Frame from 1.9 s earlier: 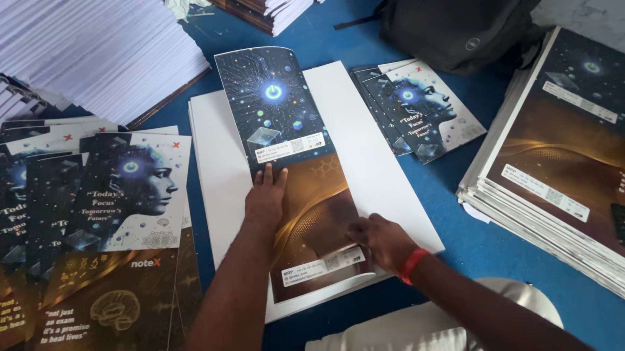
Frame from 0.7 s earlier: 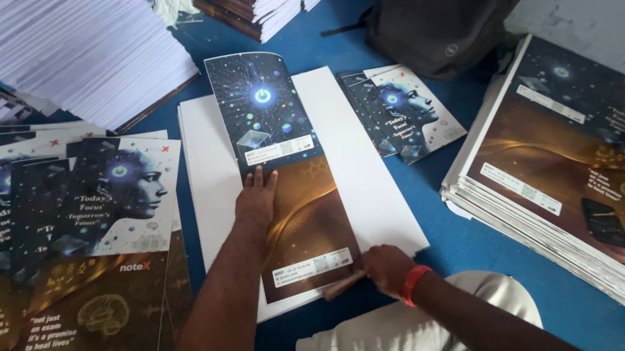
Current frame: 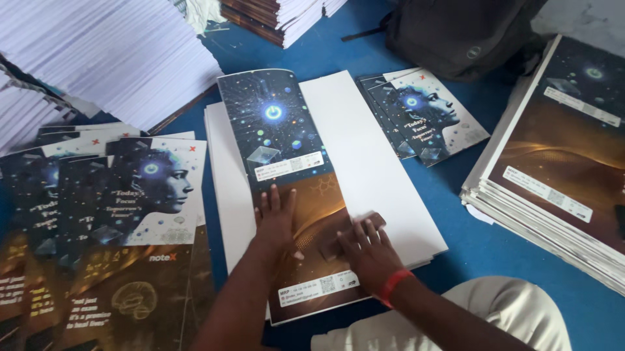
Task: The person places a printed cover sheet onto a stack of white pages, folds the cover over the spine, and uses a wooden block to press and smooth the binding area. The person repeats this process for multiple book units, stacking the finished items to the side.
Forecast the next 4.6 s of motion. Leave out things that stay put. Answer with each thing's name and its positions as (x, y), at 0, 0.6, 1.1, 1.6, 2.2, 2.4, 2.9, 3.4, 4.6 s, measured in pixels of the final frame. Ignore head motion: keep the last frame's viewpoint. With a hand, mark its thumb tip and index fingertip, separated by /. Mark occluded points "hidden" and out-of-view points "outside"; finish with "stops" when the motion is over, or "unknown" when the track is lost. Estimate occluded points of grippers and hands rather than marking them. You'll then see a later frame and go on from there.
wooden block: (353, 236) (340, 215) (327, 178) (321, 167) (316, 153) (313, 149) (309, 143) (308, 138) (299, 115)
right hand: (355, 263)/(342, 232) (333, 247)/(327, 214) (326, 210)/(317, 178) (315, 195)/(310, 167) (308, 180)/(304, 153) (305, 178)/(301, 149) (300, 174)/(298, 143) (298, 167)/(296, 138) (287, 140)/(286, 114)

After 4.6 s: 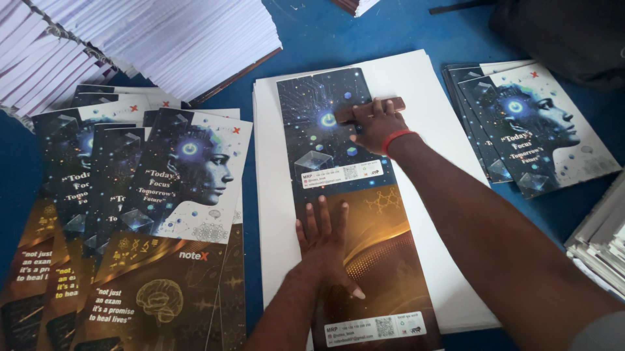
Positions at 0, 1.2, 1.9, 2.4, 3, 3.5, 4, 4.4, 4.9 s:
printed notebook cover sheet: (347, 197) (347, 193) (347, 191) (346, 190) (345, 192) (352, 197) (363, 204) (373, 209) (370, 209)
wooden block: (370, 110) (365, 84) (366, 78) (372, 93) (379, 131) (392, 180) (419, 240) (475, 233) (555, 223)
left hand: (360, 300)/(342, 205) (362, 298)/(342, 204) (365, 295)/(341, 203) (361, 297)/(342, 202) (362, 295)/(342, 202) (360, 289)/(342, 201) (373, 291)/(353, 205) (379, 292)/(375, 237) (378, 293)/(376, 259)
right hand: (351, 139)/(354, 107) (348, 110)/(352, 79) (347, 103)/(354, 74) (352, 122)/(358, 91) (361, 166)/(367, 127) (373, 218)/(376, 176) (391, 249)/(407, 223) (445, 266)/(446, 225) (535, 245)/(533, 239)

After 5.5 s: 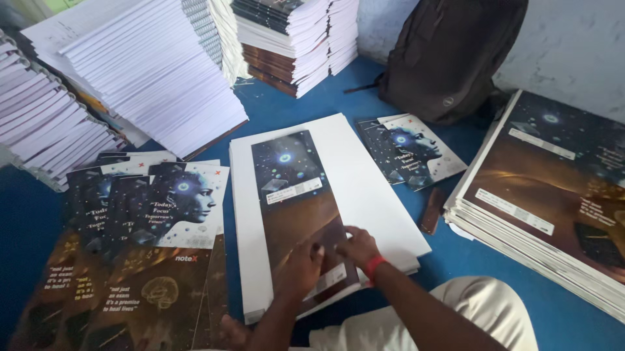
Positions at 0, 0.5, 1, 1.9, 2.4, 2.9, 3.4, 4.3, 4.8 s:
printed notebook cover sheet: (299, 207) (346, 161) (377, 102) (381, 140) stops
stack of white sheets: (350, 200) (350, 200) (350, 200) (350, 200) (305, 211) (308, 216) (297, 222) (274, 225) (280, 225)
left hand: (322, 249)/(313, 238) (309, 271)/(297, 255) (302, 271)/(293, 248) (287, 257)/(278, 235) (249, 243)/(212, 255) (249, 247)/(228, 262) (237, 260)/(221, 267) (221, 267)/(211, 276) (229, 266)/(209, 274)
right hand: (337, 246)/(341, 232) (384, 180)/(377, 167) (418, 119)/(418, 114) (365, 166)/(366, 148) (367, 212)/(382, 199) (384, 214)/(404, 204) (370, 222)/(387, 222) (363, 235)/(384, 238) (372, 234)/(390, 236)

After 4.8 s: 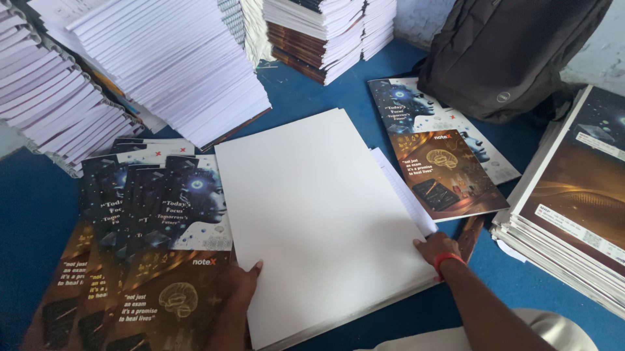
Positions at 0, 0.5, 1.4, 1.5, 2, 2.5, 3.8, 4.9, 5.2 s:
printed notebook cover sheet: (430, 138) (430, 141) (421, 142) (423, 145) (415, 147) stops
wooden block: (469, 239) (469, 239) (469, 239) (469, 239) (497, 269) hidden (457, 251) stops
stack of white sheets: (314, 222) (316, 218) (249, 209) stops
printed notebook cover sheet: hidden hidden hidden hidden hidden hidden (316, 215) (318, 198) (308, 201)
left hand: (262, 263)/(241, 269) (291, 261)/(271, 226) (298, 274)/(280, 233) (299, 274)/(281, 233) (302, 274)/(284, 233) (302, 275)/(283, 233) (307, 277)/(287, 235) (297, 261)/(297, 232) (289, 239)/(283, 219)
right hand: (415, 240)/(433, 242) (431, 221)/(442, 222) (453, 205)/(457, 194) (457, 211)/(457, 209) (487, 279)/(498, 276) (455, 212)/(456, 224) (391, 207)/(411, 190) (317, 208)/(309, 172) (302, 217)/(301, 167)

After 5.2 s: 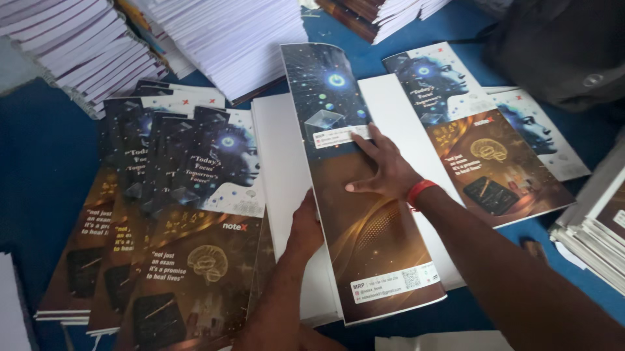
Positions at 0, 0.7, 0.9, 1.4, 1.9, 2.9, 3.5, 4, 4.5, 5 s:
left hand: (329, 212)/(322, 189) (313, 199)/(310, 188) (315, 201)/(312, 188) (312, 195)/(309, 190) (317, 198)/(308, 190) (339, 204)/(334, 179) (327, 205)/(330, 179) (309, 211)/(309, 213) (324, 212)/(306, 202) (335, 226)/(337, 177)
right hand: (349, 192)/(353, 133) (349, 199)/(348, 149) (348, 201)/(347, 151) (347, 204)/(347, 155) (346, 205)/(346, 157) (349, 207)/(347, 159) (358, 208)/(356, 167) stops

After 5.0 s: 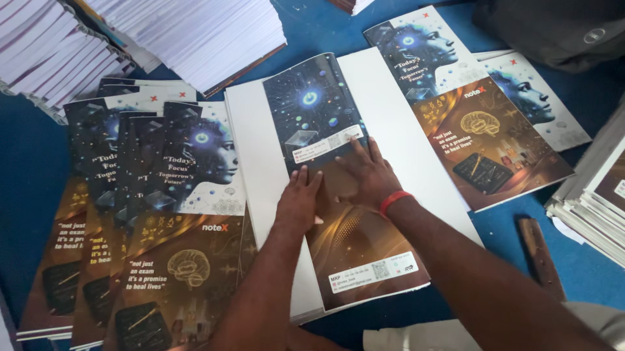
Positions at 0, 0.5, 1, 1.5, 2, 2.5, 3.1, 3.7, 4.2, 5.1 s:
wooden block: (540, 257) (540, 257) (540, 257) (547, 276) (536, 252) (517, 227) (367, 151) (366, 150) (381, 171) (398, 202)
left hand: (321, 222)/(319, 171) (327, 232)/(317, 174) (328, 232)/(315, 173) (327, 231)/(316, 172) (329, 231)/(317, 171) (328, 227)/(325, 165) (328, 232)/(322, 168) (326, 233)/(332, 167) stops
right hand: (343, 203)/(338, 160) (368, 203)/(373, 167) (437, 216)/(443, 195) (515, 238)/(523, 233) (516, 247)/(532, 237) (507, 222)/(507, 217) (361, 175)/(346, 153) (359, 164)/(350, 154) (379, 206)/(360, 173) (385, 223)/(374, 200)

